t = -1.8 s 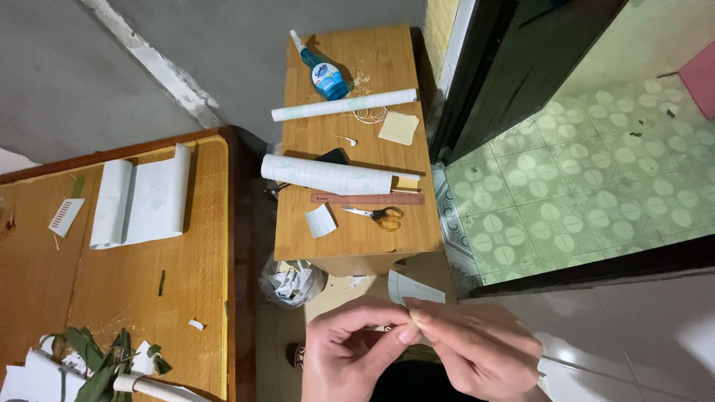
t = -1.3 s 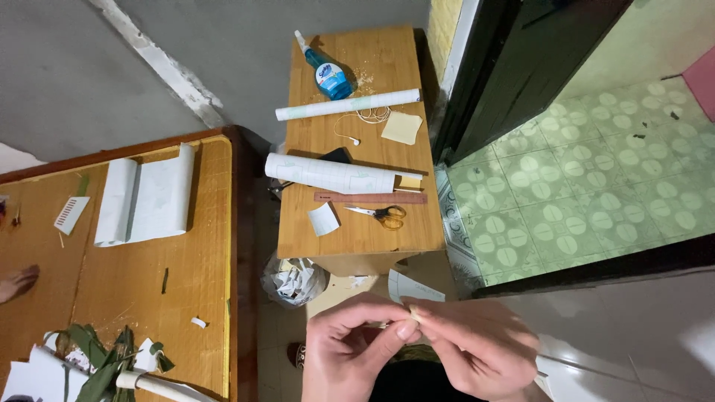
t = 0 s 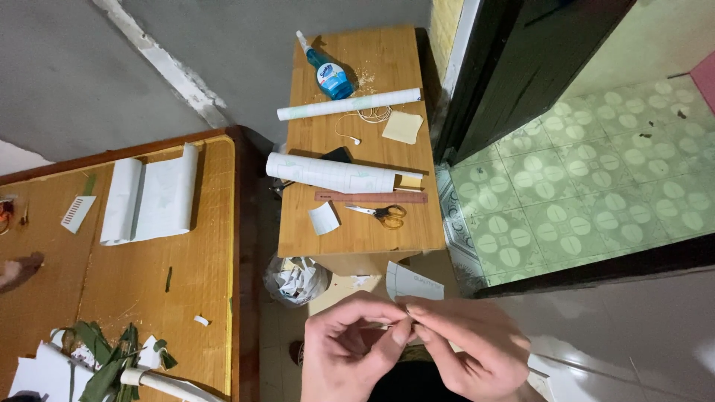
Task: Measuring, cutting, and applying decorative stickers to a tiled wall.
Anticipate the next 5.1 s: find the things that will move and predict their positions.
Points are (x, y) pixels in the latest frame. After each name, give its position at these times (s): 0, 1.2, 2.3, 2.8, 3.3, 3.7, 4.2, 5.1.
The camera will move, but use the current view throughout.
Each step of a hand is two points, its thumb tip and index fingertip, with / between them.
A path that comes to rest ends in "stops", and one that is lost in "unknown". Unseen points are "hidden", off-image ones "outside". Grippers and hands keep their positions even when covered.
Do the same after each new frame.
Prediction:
grey marble sticker square: (412, 287) (401, 292) (395, 288) (404, 278) (388, 289) (387, 290) (400, 286) (380, 293)
white backing paper: hidden hidden hidden hidden hidden hidden (422, 309) (460, 357)
left hand: (410, 323)/(414, 316) (406, 329)/(394, 328) (401, 330)/(389, 328) (403, 329)/(399, 319) (415, 332)/(413, 316) (405, 324)/(406, 314) (408, 329)/(408, 319) (379, 312)/(379, 309)
right hand: (417, 314)/(416, 305) (408, 328)/(427, 297) (410, 324)/(414, 305) (406, 311)/(417, 309) (408, 335)/(412, 301) (421, 328)/(420, 303) (435, 295)/(430, 297) (430, 349)/(429, 294)

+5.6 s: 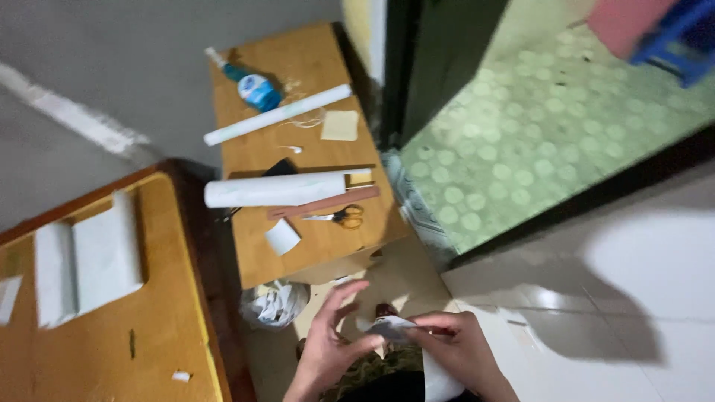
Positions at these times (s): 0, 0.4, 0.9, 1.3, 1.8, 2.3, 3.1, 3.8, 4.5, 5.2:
grey marble sticker square: (391, 329) (422, 351) outside outside outside outside outside outside outside outside
white backing paper: (440, 377) hidden hidden hidden outside outside outside outside outside outside
left hand: (383, 335)/(368, 284) (417, 344)/(420, 330) unknown
right hand: (409, 331)/(405, 328) (442, 374)/(446, 359) unknown

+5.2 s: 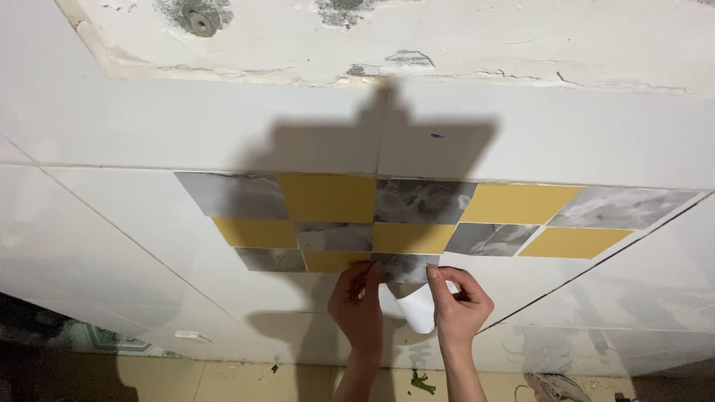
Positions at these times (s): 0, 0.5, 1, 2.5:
left hand: (377, 267)/(374, 267) (377, 267)/(374, 267) (386, 261)/(376, 266) (408, 288)/(409, 267)

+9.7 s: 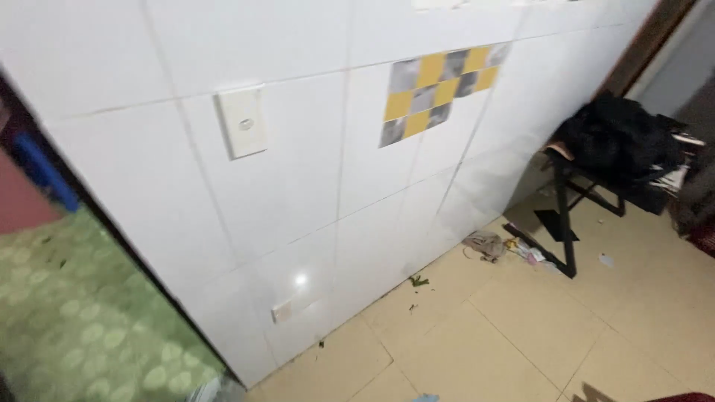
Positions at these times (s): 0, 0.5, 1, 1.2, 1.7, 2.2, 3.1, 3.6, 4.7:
grey marble sticker square: hidden hidden outside (317, 401) outside outside outside outside outside

